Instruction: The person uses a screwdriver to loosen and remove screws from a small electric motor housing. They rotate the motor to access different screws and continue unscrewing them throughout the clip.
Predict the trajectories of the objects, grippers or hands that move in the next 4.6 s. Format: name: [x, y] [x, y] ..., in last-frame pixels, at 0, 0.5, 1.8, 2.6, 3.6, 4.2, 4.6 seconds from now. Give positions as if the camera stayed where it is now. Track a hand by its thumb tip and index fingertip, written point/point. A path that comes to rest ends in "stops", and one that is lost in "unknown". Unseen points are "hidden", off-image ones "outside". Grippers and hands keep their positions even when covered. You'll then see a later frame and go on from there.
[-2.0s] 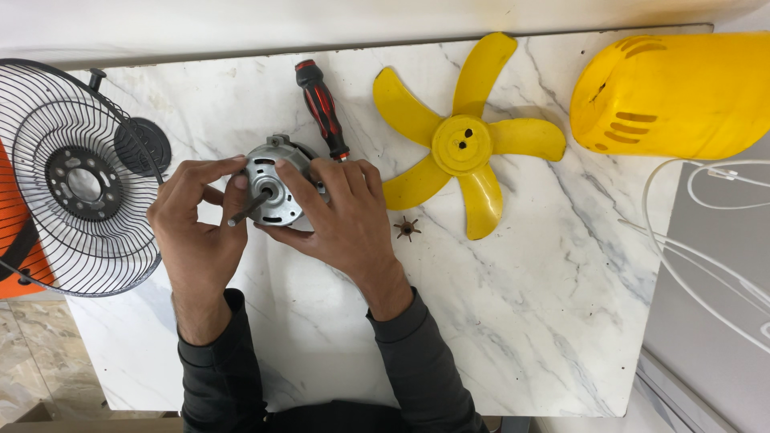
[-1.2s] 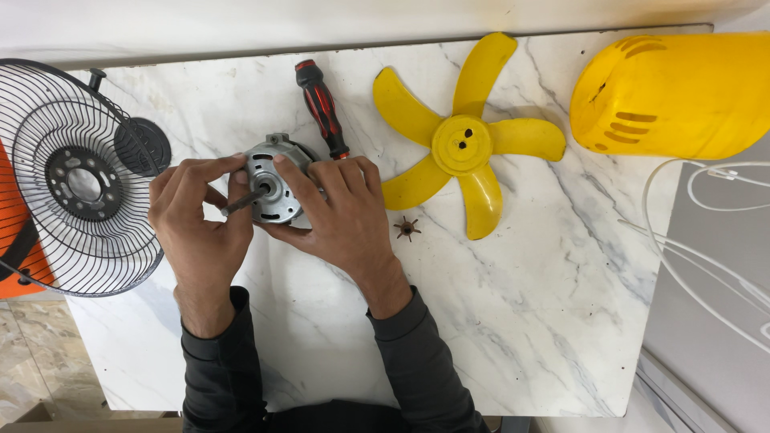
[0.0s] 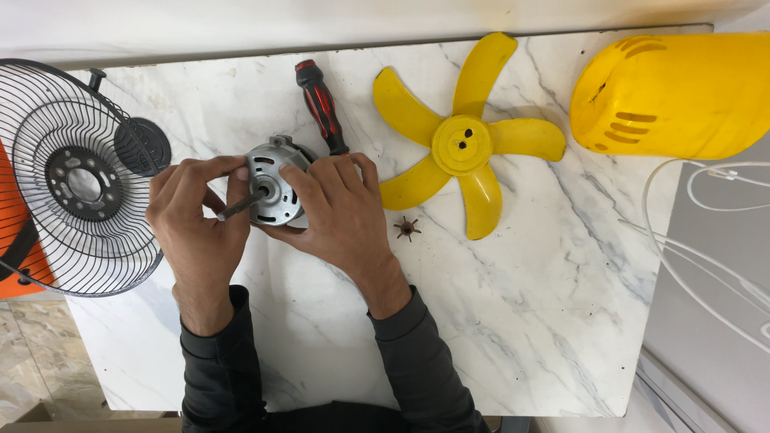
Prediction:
left hand: [245, 166]/[236, 173] [240, 167]/[231, 172] [242, 169]/[231, 172] [243, 166]/[230, 175] [239, 178]/[239, 164] [231, 174]/[230, 164] [236, 183]/[234, 169]
right hand: [258, 221]/[285, 166] [261, 221]/[279, 164] [257, 228]/[285, 165] [255, 224]/[286, 168] [326, 166]/[325, 138] [329, 159]/[348, 134] [327, 166]/[338, 127]

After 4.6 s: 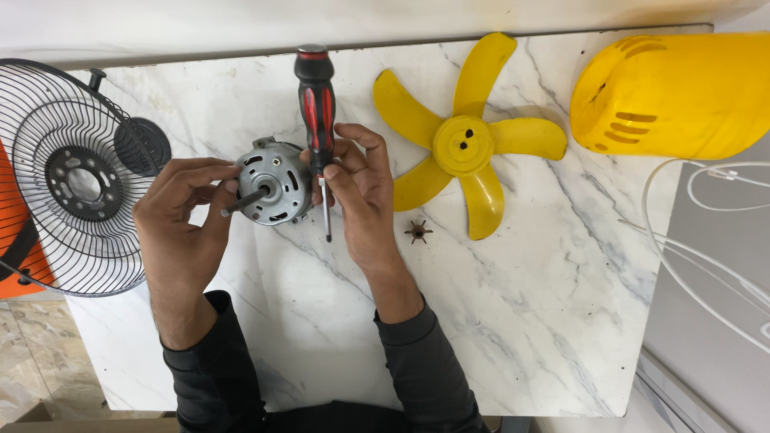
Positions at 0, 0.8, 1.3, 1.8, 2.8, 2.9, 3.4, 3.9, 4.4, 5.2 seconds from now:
gray metal electric motor: [274, 183] [272, 186] [281, 189] [281, 187] [280, 186] [282, 187] [283, 188] [280, 184] [286, 191] [290, 188]
red and black screwdriver: [319, 133] [344, 146] [382, 142] [355, 158] [349, 167] [352, 165] [358, 169] [349, 171] [384, 163] [371, 177]
left hand: [235, 184]/[233, 170] [232, 179]/[229, 165] [247, 184]/[239, 165] [248, 179]/[239, 167] [244, 171]/[234, 165] [245, 175]/[236, 169] [252, 177]/[245, 167] [244, 170]/[231, 167] [259, 174]/[250, 174] [254, 170]/[237, 159]
right hand: [326, 166]/[337, 128] [327, 182]/[352, 139] [363, 164]/[389, 121] [330, 183]/[352, 152] [327, 189]/[354, 149] [326, 188]/[354, 152] [331, 193]/[367, 155] [323, 192]/[356, 156] [360, 171]/[389, 137] [346, 179]/[366, 143]

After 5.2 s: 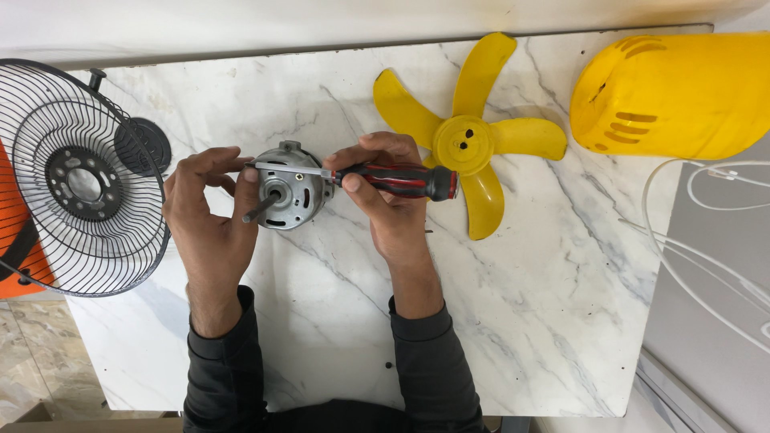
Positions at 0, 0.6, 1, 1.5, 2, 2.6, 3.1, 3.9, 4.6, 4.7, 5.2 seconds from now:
gray metal electric motor: [289, 188] [288, 193] [289, 194] [286, 190] [288, 193] [286, 195] [286, 195] [256, 178] [246, 163] [246, 163] [253, 161]
red and black screwdriver: [371, 177] [381, 172] [382, 168] [360, 172] [352, 176] [353, 178] [361, 163] [386, 174] [376, 170] [379, 169] [391, 164]
left hand: [252, 170]/[236, 158] [255, 173]/[259, 169] [259, 178]/[259, 171] [249, 180]/[241, 178] [250, 177]/[247, 172] [247, 190]/[245, 179] [263, 224]/[246, 167] [298, 197]/[230, 148] [285, 177]/[227, 141] [284, 176]/[228, 140] [299, 177]/[243, 141]
right hand: [346, 178]/[365, 142] [364, 169]/[383, 139] [380, 166]/[385, 135] [356, 173]/[356, 135] [341, 177]/[343, 144] [331, 198]/[347, 145] [333, 176]/[364, 123] [354, 181]/[388, 132] [356, 176]/[371, 134] [363, 171]/[375, 133] [377, 163]/[389, 128]

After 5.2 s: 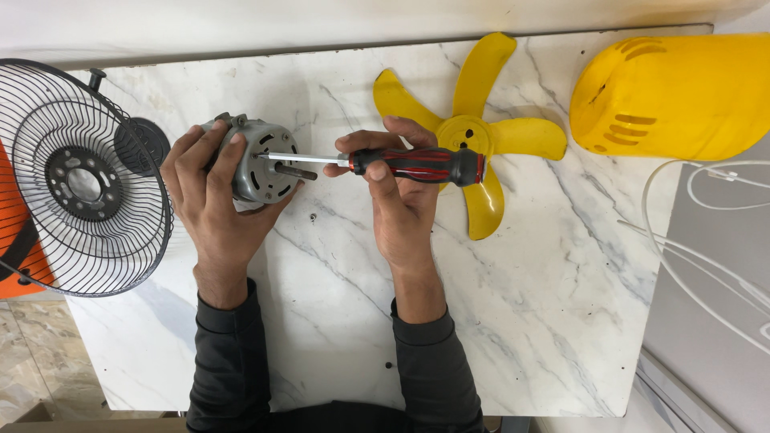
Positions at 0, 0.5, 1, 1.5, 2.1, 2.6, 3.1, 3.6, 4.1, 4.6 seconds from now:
red and black screwdriver: [389, 164] [389, 168] [391, 175] [386, 180] [388, 184] stops
left hand: [298, 178]/[241, 141] [289, 182]/[247, 146] [278, 165]/[266, 154] [265, 169]/[271, 165] [262, 168]/[262, 172] [267, 164]/[263, 177] [262, 171]/[265, 179] [264, 172]/[268, 182] [261, 176]/[268, 182] [256, 180]/[270, 179]
right hand: [375, 163]/[386, 127] [379, 168]/[388, 132] [370, 173]/[376, 147] [365, 175]/[376, 147] [366, 175]/[378, 143] stops

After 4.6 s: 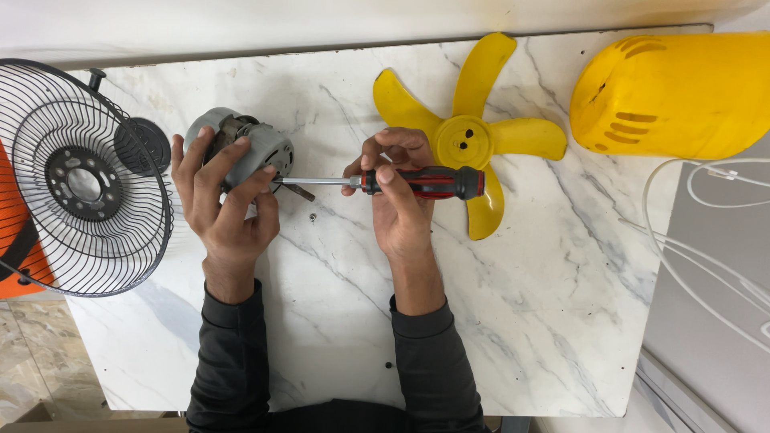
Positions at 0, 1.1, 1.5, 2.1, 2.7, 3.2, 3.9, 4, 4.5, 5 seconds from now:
left hand: [256, 180]/[270, 179] [259, 176]/[266, 179] [259, 178]/[267, 181] [254, 177]/[266, 178] [257, 176]/[256, 171] [262, 172]/[268, 171] [255, 179]/[271, 175] [255, 177]/[271, 175] [256, 176]/[267, 175] [258, 175]/[269, 169]
right hand: [381, 170]/[381, 139] [389, 170]/[386, 144] [382, 168]/[378, 137] [391, 166]/[382, 139] [388, 169]/[381, 145] [379, 168]/[372, 148] [367, 163]/[363, 142] [369, 164]/[364, 143] [378, 165]/[371, 144] [386, 167]/[373, 144]

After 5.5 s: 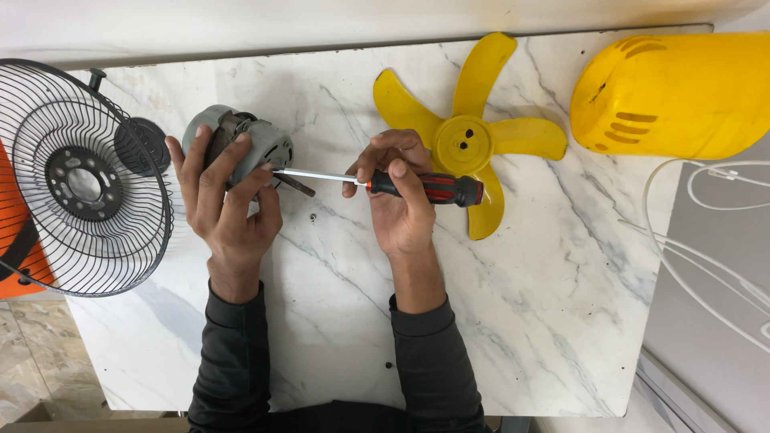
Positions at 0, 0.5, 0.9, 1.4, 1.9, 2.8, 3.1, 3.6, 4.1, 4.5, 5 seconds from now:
right hand: [397, 164]/[377, 148] [382, 172]/[366, 151] [387, 175]/[365, 149] [382, 181]/[358, 150] [417, 169]/[388, 148] [388, 167]/[367, 147] [381, 169]/[363, 148] stops

